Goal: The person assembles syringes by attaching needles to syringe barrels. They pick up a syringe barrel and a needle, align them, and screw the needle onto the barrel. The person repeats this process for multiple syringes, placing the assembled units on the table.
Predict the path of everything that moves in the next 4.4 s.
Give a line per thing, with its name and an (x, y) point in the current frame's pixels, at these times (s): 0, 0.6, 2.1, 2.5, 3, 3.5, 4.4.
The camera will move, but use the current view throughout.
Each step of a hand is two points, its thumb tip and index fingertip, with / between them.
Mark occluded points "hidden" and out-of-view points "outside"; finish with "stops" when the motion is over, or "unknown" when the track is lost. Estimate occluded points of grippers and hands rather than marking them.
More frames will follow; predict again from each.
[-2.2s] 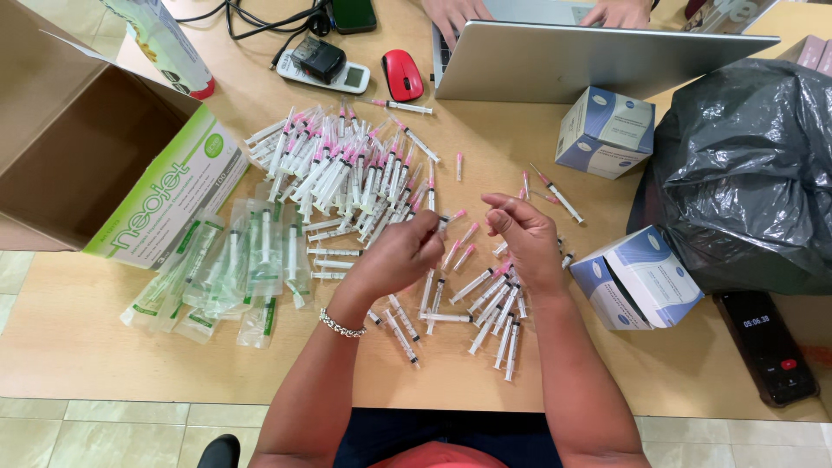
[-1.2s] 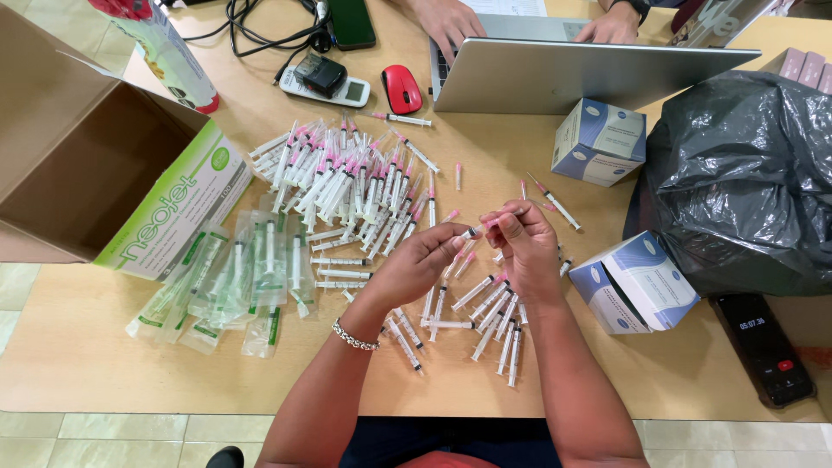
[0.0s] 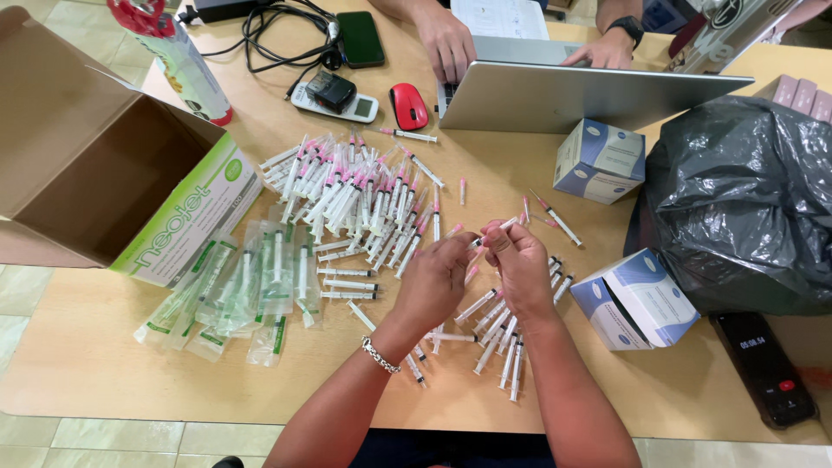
clear syringe barrel: (435, 310) (435, 310) (443, 292) (449, 246) (481, 249) (487, 255) hidden
left hand: (472, 253)/(479, 239) (370, 209)/(378, 196) (447, 302)/(429, 299) (453, 260)/(441, 257) (475, 255)/(486, 245) (483, 256)/(493, 256) (374, 203)/(377, 200)
right hand: (492, 224)/(485, 230) (549, 222)/(548, 214) (493, 232)/(502, 227) (503, 233)/(507, 229) (510, 233)/(511, 233) (510, 237)/(510, 232) (535, 215)/(533, 212)

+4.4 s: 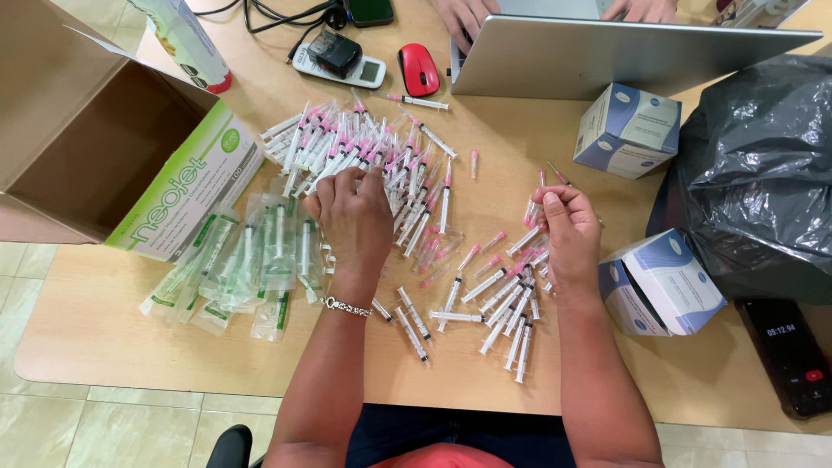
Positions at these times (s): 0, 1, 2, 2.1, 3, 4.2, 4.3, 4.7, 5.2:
clear syringe barrel: (456, 316) (456, 316) (451, 198) (458, 203) (493, 241) hidden hidden hidden hidden
capped pink needle: hidden hidden (536, 198) (528, 200) (532, 216) hidden hidden hidden hidden
left hand: (376, 177)/(379, 174) (460, 290)/(440, 284) (454, 209)/(453, 203) (454, 207)/(461, 195) (491, 236)/(493, 251) (373, 175)/(366, 167) (376, 175)/(365, 166) (398, 174)/(391, 171) (475, 254)/(459, 249)
right hand: (550, 193)/(548, 189) (473, 256)/(473, 248) (526, 203)/(537, 196) (525, 201)/(539, 193) (523, 222)/(528, 213) (460, 233)/(461, 231) (459, 233)/(459, 230) (550, 201)/(548, 197) (517, 210)/(531, 215)

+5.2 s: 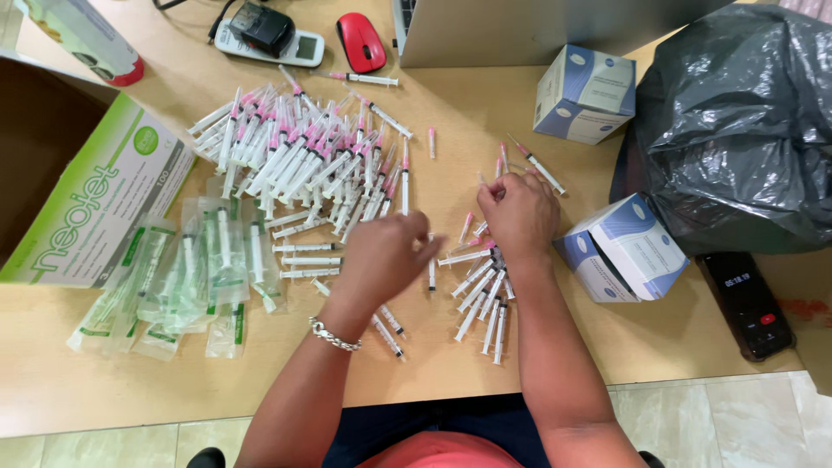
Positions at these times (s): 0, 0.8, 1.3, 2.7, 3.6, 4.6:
clear syringe barrel: (432, 265) (413, 206) (421, 217) hidden hidden hidden
clear syringe barrel: hidden hidden hidden hidden (387, 167) (426, 211)
left hand: (440, 240)/(423, 236) (430, 212)/(422, 201) (443, 220)/(435, 201) (390, 205)/(373, 171) (383, 177)/(389, 166) (431, 213)/(438, 194)
right hand: (480, 187)/(495, 191) (485, 188)/(490, 179) (478, 197)/(482, 191) (451, 247)/(454, 242) (416, 257)/(407, 241) (485, 195)/(505, 186)

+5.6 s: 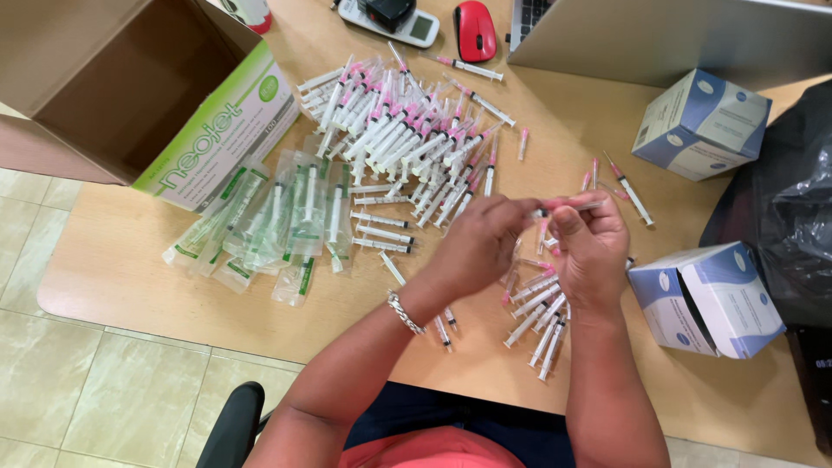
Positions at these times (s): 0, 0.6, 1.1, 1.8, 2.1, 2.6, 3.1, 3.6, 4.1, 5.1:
clear syringe barrel: (533, 213) (436, 142) (432, 152) hidden hidden hidden hidden hidden hidden hidden
clear syringe barrel: (442, 331) (442, 331) (442, 331) (475, 292) (486, 266) (534, 197) (538, 205) (543, 218) (546, 213) hidden
capped pink needle: hidden hidden hidden (562, 197) (583, 204) (598, 191) (578, 198) (578, 201) (579, 198) hidden
clear syringe barrel: (450, 316) (450, 316) (450, 316) (479, 284) (484, 257) (504, 257) stops
left hand: (529, 222)/(539, 213) (439, 156)/(447, 146) (436, 156)/(431, 136) (466, 293)/(464, 278) (473, 275)/(468, 249) (529, 197)/(524, 193) (534, 207)/(538, 198) (532, 217)/(544, 221) (535, 222)/(542, 225) (503, 238)/(492, 223)
right hand: (559, 208)/(574, 205) (490, 228)/(492, 215) (517, 219)/(514, 206) (562, 206)/(561, 183) (566, 198)/(570, 193) (597, 187)/(606, 188) (577, 194)/(586, 193) (573, 202)/(582, 184) (569, 197)/(575, 197) (553, 209)/(550, 202)

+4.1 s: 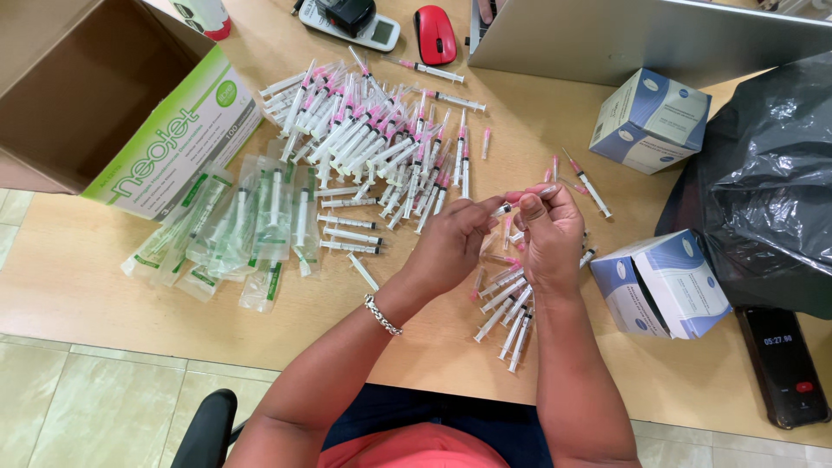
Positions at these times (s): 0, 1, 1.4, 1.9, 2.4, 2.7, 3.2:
clear syringe barrel: (460, 253) (460, 253) (455, 247) (486, 208) stops
left hand: (493, 219)/(500, 222) (464, 236)/(454, 222) (456, 255)/(446, 245) (471, 217)/(490, 205) (480, 216)/(494, 203) (478, 215)/(495, 206) (487, 219)/(499, 203)
right hand: (524, 194)/(531, 194) (511, 206)/(508, 200) (471, 222)/(470, 211) (533, 193)/(542, 193) (519, 197)/(529, 197) (517, 203)/(528, 191) (514, 198)/(525, 197)

